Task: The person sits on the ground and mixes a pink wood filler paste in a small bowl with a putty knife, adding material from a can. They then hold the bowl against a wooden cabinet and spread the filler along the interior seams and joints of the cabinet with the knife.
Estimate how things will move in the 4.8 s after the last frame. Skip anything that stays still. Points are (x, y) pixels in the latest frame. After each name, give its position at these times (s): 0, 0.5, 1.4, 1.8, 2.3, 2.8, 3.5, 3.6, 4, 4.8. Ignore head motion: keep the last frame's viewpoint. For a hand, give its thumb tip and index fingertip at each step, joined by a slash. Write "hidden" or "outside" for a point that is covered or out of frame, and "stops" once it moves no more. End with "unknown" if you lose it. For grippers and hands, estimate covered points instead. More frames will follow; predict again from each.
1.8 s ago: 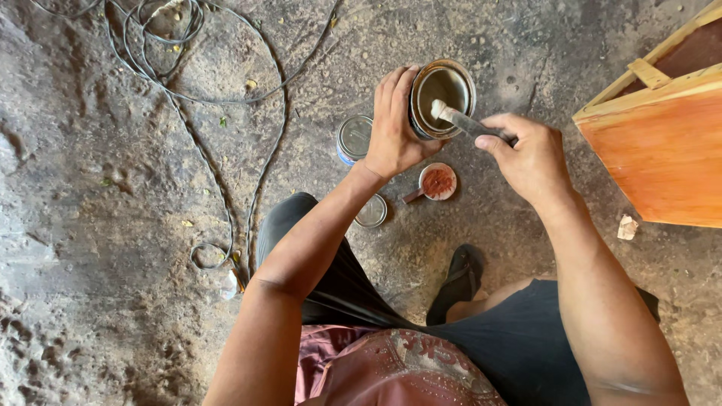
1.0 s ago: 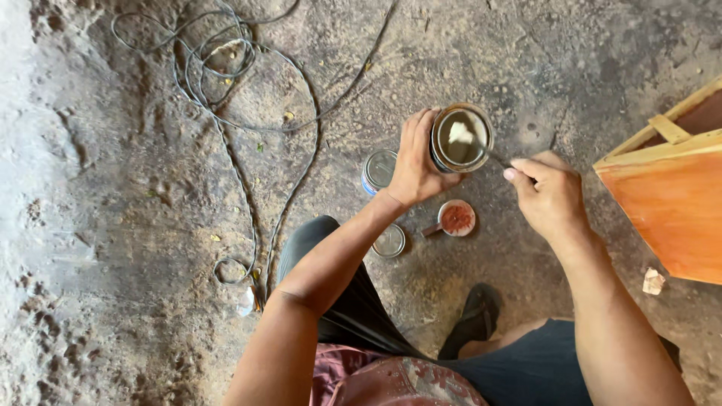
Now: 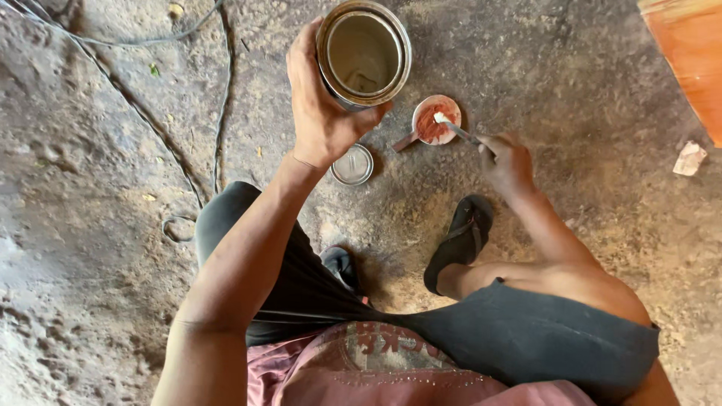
yellow-labelled metal can: (363, 54) (363, 52) (377, 63) (381, 72) (380, 82) (369, 81) (394, 80) (395, 75) (342, 56) (397, 63)
black-handled putty knife: (465, 134) (463, 123) (468, 159) (462, 149) (466, 150) (474, 141) (488, 57) (454, 61) (392, 55) (505, 52)
left hand: (383, 95)/(312, 20) (384, 117)/(320, 27) (398, 124)/(330, 37) (395, 134)/(339, 49) (389, 140)/(336, 56) (395, 134)/(340, 38) (413, 125)/(377, 45) (412, 127)/(376, 41) (384, 87)/(331, 2) (420, 111)/(382, 20)
right hand: (480, 146)/(477, 137) (479, 134)/(475, 118) (483, 150)/(478, 145) (461, 160)/(469, 156) (469, 162)/(465, 142) (488, 150)/(489, 148) (529, 59)/(523, 53) (504, 61)/(493, 55) (409, 52)/(401, 48) (513, 65)/(513, 63)

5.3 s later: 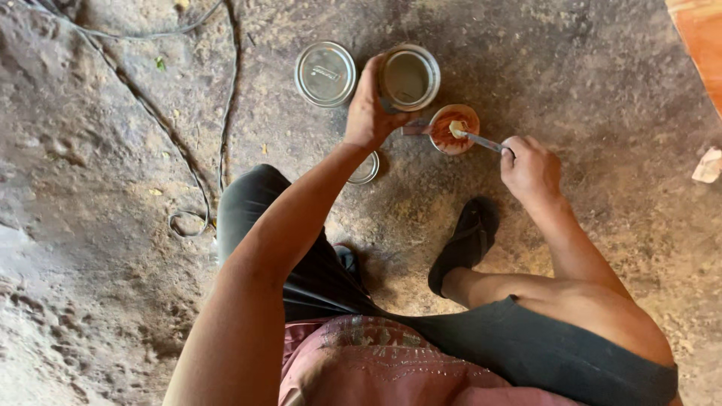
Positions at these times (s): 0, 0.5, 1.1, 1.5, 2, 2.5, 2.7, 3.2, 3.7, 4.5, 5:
yellow-labelled metal can: (408, 78) (422, 92) (422, 92) (422, 92) (422, 92) (417, 93) (454, 53) (479, 35) stops
metal lid of yellow can: (364, 168) (363, 163) (414, 81) (410, 88) (415, 104) (415, 91) (455, 50) (484, 29) stops
black-handled putty knife: (485, 142) (477, 149) (496, 138) (492, 132) (493, 131) (682, 75) outside outside outside hidden hidden
left hand: (416, 115)/(379, 53) (357, 174)/(356, 136) (389, 110)/(401, 35) (381, 107)/(399, 48) (451, 54)/outside (423, 104)/(422, 39) (456, 70)/outside (504, 38)/outside (499, 44)/outside stops
right hand: (504, 147)/(505, 146) (486, 167)/(482, 152) (508, 159)/(505, 141) (501, 154)/(502, 136) (500, 148)/(505, 139) (663, 119)/(671, 100) outside outside outside outside outside

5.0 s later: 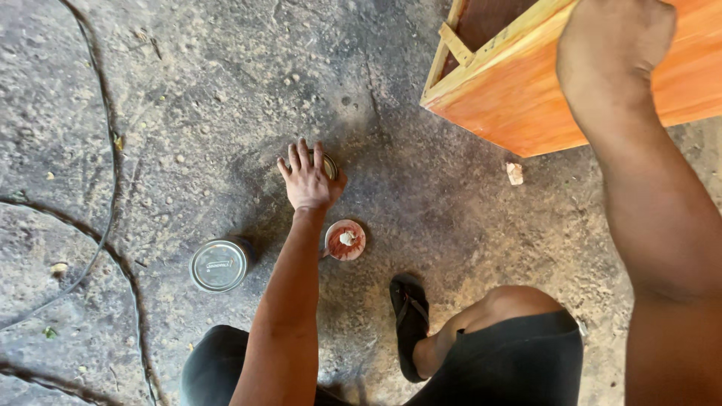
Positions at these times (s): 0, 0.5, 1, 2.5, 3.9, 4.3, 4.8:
metal lid of blue can: (218, 265) (218, 265) (218, 265) (221, 256) (285, 316) stops
black-handled putty knife: hidden (546, 37) (375, 234) (371, 232) (250, 221) (264, 234) (289, 212)
left hand: (340, 173)/(315, 141) (340, 171)/(315, 138) (314, 188)/(290, 163) (246, 267)/(199, 231) (271, 254)/(221, 219) (271, 252)/(220, 218) (266, 251)/(203, 226)
right hand: (576, 24)/(575, 29) (557, 72)/(563, 62) (397, 241)/(386, 235) (385, 237)/(384, 235) (268, 227)/(265, 212) (268, 230)/(273, 227) (313, 204)/(310, 201)

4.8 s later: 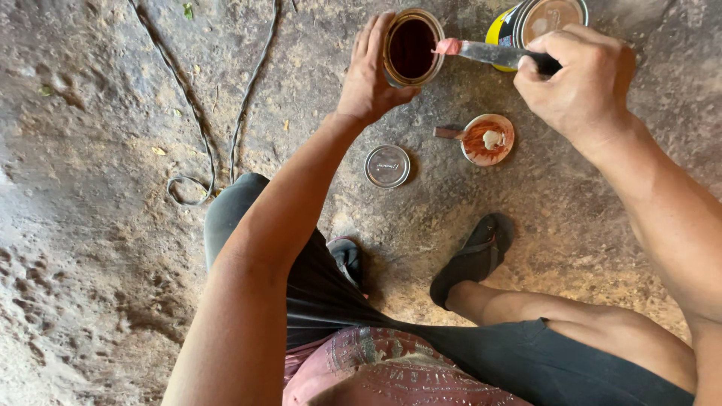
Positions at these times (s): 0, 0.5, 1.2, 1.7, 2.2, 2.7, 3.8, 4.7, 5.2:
blue-labelled metal can: (412, 47) (435, 65) (455, 73) (455, 73) (455, 73) (455, 73) (455, 73) (486, 92) (500, 100)
metal lid of blue can: (387, 166) (387, 166) (384, 157) (464, 73) (453, 73) (428, 47) (453, 65) (489, 86) (510, 97)
black-handled putty knife: (496, 55) (481, 92) (521, 161) (522, 154) (508, 123) (485, 71) (540, 159) (511, 174) (506, 178)
left hand: (419, 89)/(391, 5) (437, 110)/(408, 29) (390, 182)/(407, 145) (442, 124)/(467, 36) (411, 100)/(451, 34) (441, 48)/(437, 18) (436, 114)/(461, 35) (480, 15)/outside (484, 129)/(483, 57)
right hand: (534, 65)/(532, 59) (512, 94)/(518, 103) (538, 178)/(534, 166) (532, 179)/(536, 160) (552, 181)/(545, 177) (519, 72)/(513, 57) (573, 171)/(571, 172) (520, 200)/(520, 185) (515, 207)/(516, 188)

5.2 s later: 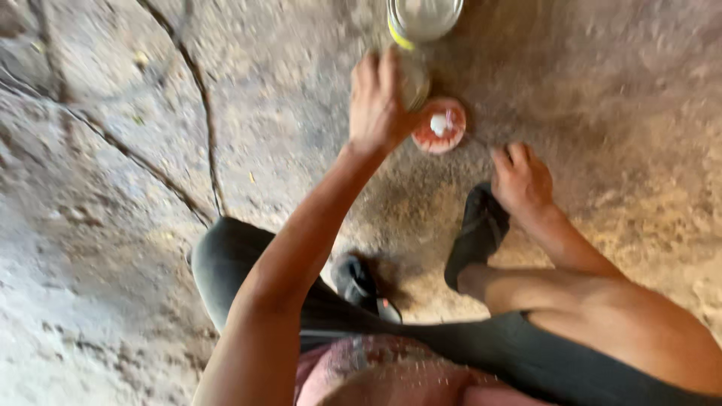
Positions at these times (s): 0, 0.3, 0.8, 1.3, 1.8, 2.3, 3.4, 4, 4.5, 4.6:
black-handled putty knife: (479, 141) (477, 140) (510, 144) outside (532, 2) (466, 6) (397, 71) outside (374, 72) (365, 79)
small mixing bowl with handle: (439, 125) (439, 125) (491, 119) (493, 3) outside (414, 11) (389, 21) outside outside outside
left hand: (425, 108)/(386, 44) (403, 147)/(404, 116) (460, 162)/(452, 157) (413, 125)/(436, 130) (378, 123)/(406, 119) (365, 121)/(386, 120) (337, 132)/(360, 109) (328, 110)/(352, 103) (328, 88)/(346, 89) (324, 89)/(344, 92)
right hand: (501, 168)/(493, 147) (503, 165)/(494, 145) (541, 152)/(529, 144) (680, 84)/(635, 12) (609, 103)/(588, 19) (536, 72)/(507, 11) (474, 102)/(433, 67) (473, 61)/(422, 49) (425, 108)/(386, 79) (421, 103)/(384, 75)

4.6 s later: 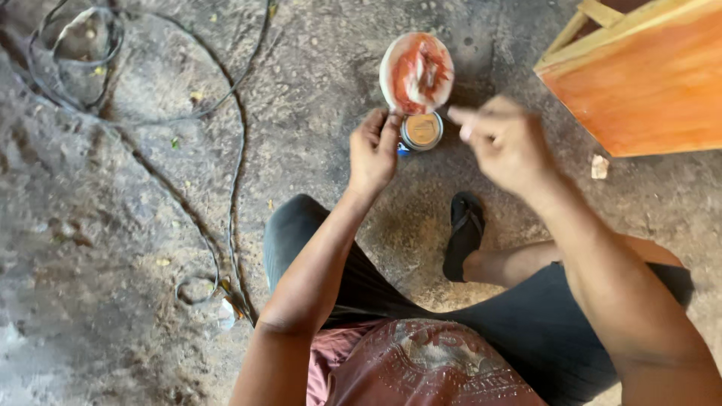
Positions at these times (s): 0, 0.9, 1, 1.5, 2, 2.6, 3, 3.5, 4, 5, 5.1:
black-handled putty knife: (440, 106) (450, 101) (441, 111) (435, 87) (435, 93) (432, 94) (463, 70) (417, 96) (469, 63) (465, 68) (439, 94)
small mixing bowl with handle: (417, 73) (414, 79) (409, 79) (412, 72) (419, 79) (402, 67) (414, 68) (401, 70) (425, 73) (418, 73) (405, 70)
left hand: (399, 117)/(404, 124) (396, 119)/(406, 123) (397, 117)/(406, 124) (388, 108)/(403, 124) (404, 123)/(409, 132) (385, 114)/(395, 120) (387, 122)/(395, 123) (387, 116)/(393, 120) (397, 121)/(403, 122) (391, 123)/(399, 125) (385, 122)/(395, 123)
right hand: (470, 121)/(455, 103) (470, 121)/(461, 98) (461, 133)/(453, 110) (466, 109)/(457, 93) (459, 124)/(447, 103) (463, 104)/(451, 97) (475, 89)/(460, 83) (458, 106)/(447, 104) (485, 92)/(469, 88) (491, 94)/(471, 87) (476, 107)/(462, 96)

